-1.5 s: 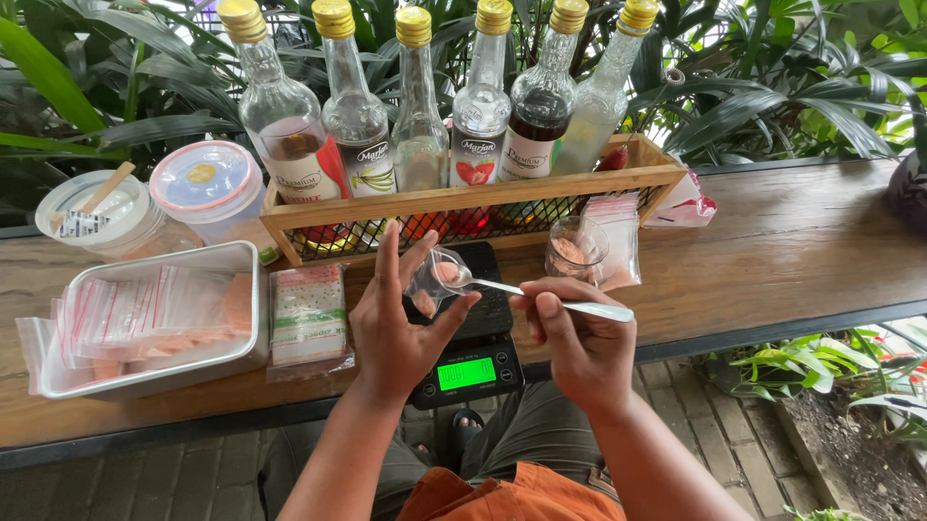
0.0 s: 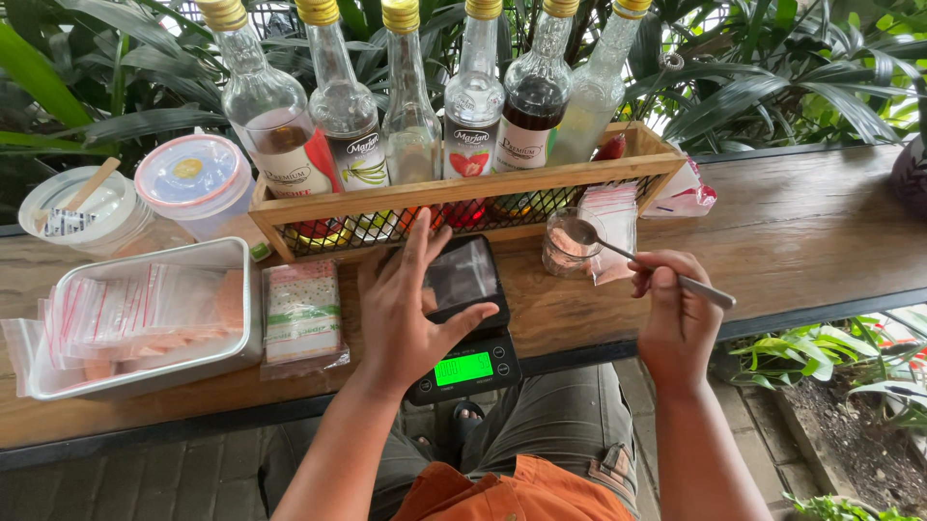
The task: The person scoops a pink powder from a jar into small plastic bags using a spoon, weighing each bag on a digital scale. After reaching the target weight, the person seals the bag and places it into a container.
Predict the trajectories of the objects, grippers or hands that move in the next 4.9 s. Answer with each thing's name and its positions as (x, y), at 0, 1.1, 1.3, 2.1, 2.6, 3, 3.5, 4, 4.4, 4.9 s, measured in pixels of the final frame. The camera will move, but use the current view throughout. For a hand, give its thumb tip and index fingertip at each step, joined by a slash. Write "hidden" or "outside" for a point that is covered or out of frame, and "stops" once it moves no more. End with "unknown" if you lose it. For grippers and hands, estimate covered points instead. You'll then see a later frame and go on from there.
metal spoon: (647, 263) (667, 262) (693, 260) (677, 264) (636, 221) (647, 224) (666, 222) (572, 262) (626, 254) (636, 237)
small zip bag of pink powder: (459, 275) (464, 284) (464, 284) (464, 284) (466, 286) (469, 296) (463, 282) (457, 276) (443, 268) (441, 265)
left hand: (499, 308)/(426, 215) (484, 317)/(466, 241) (488, 320)/(476, 236) (465, 316)/(461, 247) (470, 325)/(474, 256) (488, 343)/(493, 254) (494, 318)/(482, 236) (499, 305)/(461, 216) (491, 290)/(425, 199) (488, 291)/(417, 198)
right hand: (667, 267)/(639, 260) (705, 270)/(678, 263) (739, 269)/(708, 267) (723, 266)/(690, 260) (656, 205)/(627, 222) (669, 213)/(641, 224) (698, 211)/(668, 220) (593, 251)/(562, 267) (662, 257)/(621, 250) (648, 229)/(627, 221)

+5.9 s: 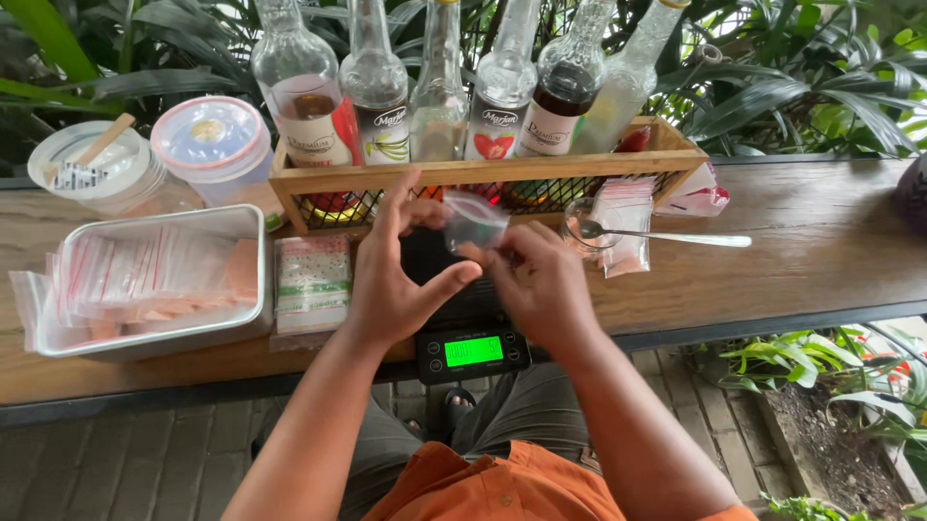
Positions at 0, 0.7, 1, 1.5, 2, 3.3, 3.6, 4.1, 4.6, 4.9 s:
small zip bag of pink powder: (474, 229) (488, 229) (482, 234) (469, 250) (463, 254) (464, 262) (465, 260) (465, 259) (449, 247) (450, 242)
left hand: (480, 270)/(417, 172) (457, 274)/(457, 240) (452, 275)/(452, 234) (448, 268)/(441, 269) (365, 224)/(378, 264) (450, 266)/(445, 219) (442, 265)/(442, 213) (462, 271)/(464, 243) (452, 258)/(457, 242) (463, 263)/(461, 243)
right hand: (487, 254)/(496, 252) (505, 254)/(504, 251) (506, 252)/(505, 252) (487, 274)/(498, 273) (515, 250)/(520, 277) (464, 280)/(479, 239) (468, 278)/(493, 202) (474, 261)/(475, 245) (472, 260)/(470, 250) (475, 265)/(478, 248)

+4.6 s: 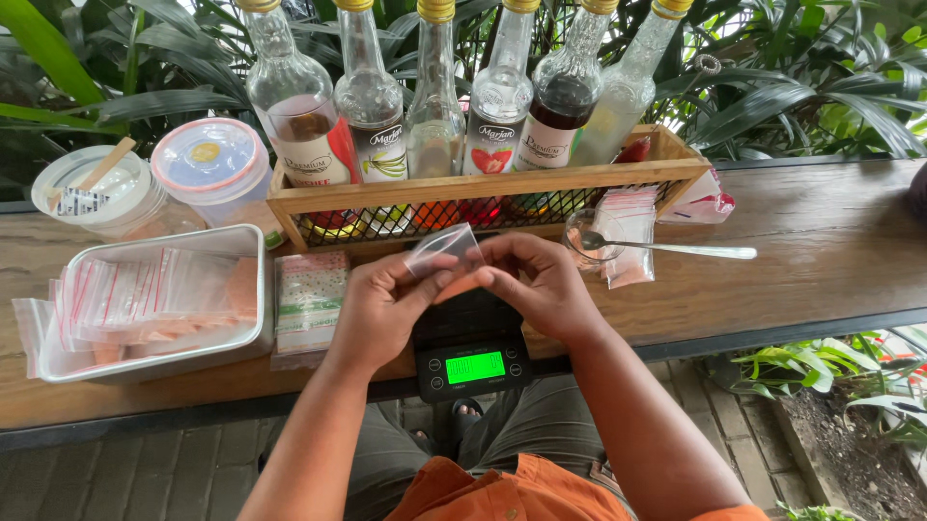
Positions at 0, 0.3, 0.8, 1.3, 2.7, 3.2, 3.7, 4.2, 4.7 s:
small zip bag of pink powder: (448, 262) (448, 256) (480, 281) (476, 274) (466, 280) (463, 287) (477, 283) (482, 285) (614, 305)
left hand: (450, 273)/(455, 257) (461, 277)/(459, 257) (459, 284)/(465, 264) (469, 290)/(477, 271) (488, 277)/(486, 272) (484, 273)/(482, 271) (456, 272)/(452, 275) (460, 276)/(453, 273) (518, 306)/(519, 289)
right hand: (470, 275)/(469, 263) (474, 279)/(477, 262) (479, 278)/(478, 267) (483, 264)/(485, 243) (496, 269)/(502, 267) (487, 271)/(492, 269) (503, 264)/(506, 267) (485, 284)/(485, 271) (624, 303)/(622, 300)

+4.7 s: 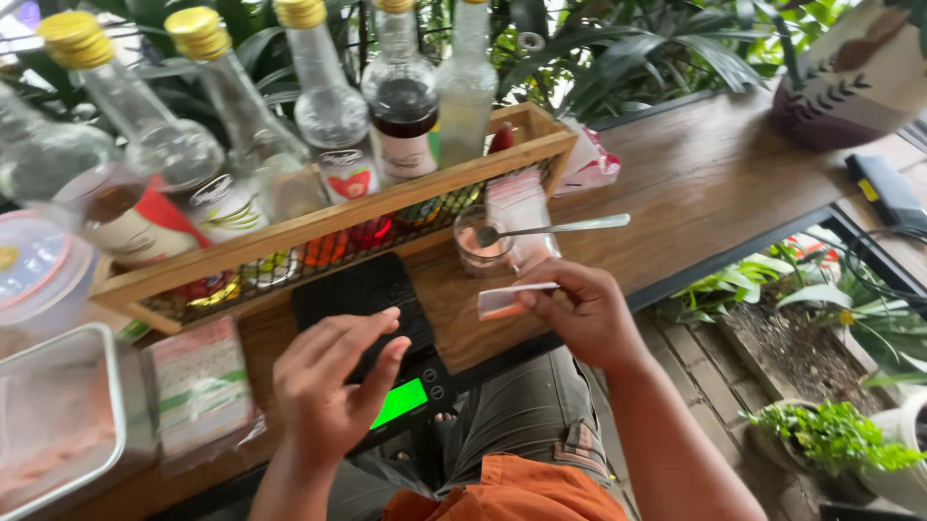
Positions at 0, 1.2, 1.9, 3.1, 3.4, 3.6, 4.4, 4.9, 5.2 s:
small zip bag of pink powder: (514, 300) (542, 254) hidden hidden hidden hidden hidden hidden hidden
small zip bag of pink powder: hidden hidden hidden outside outside (206, 348) (359, 305) (361, 324) (361, 324)
left hand: (399, 340)/(397, 320) (455, 401)/(472, 380) (348, 403)/(367, 379) outside outside (130, 361)/(152, 344) (360, 337)/(366, 327) (267, 362)/(243, 329) (274, 373)/(249, 329)
right hand: (522, 296)/(521, 292) (545, 228)/(553, 212) (450, 305)/(464, 321) (431, 293)/(445, 306) (427, 295)/(444, 308) (424, 299)/(438, 310) (425, 298)/(431, 305) (432, 307)/(418, 258) (458, 288)/(424, 259)

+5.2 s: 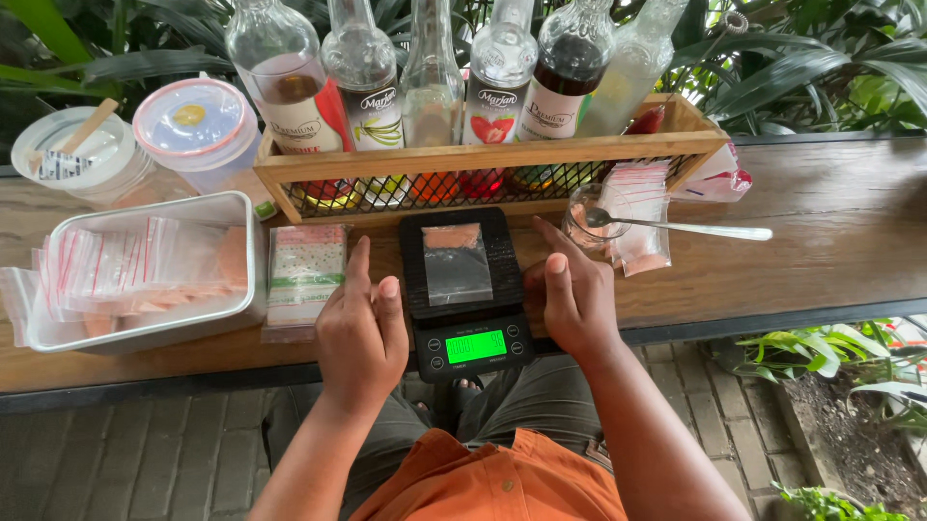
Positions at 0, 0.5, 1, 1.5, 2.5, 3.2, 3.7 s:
left hand: (383, 283)/(366, 239) (382, 287)/(372, 239) (393, 292)/(379, 246) (390, 291)/(386, 250) (383, 283)/(378, 247) stops
right hand: (564, 258)/(532, 222) (549, 259)/(520, 234) (552, 257)/(517, 251) (574, 258)/(526, 250) (555, 260)/(509, 257) (563, 266)/(512, 256) (552, 287)/(529, 286)

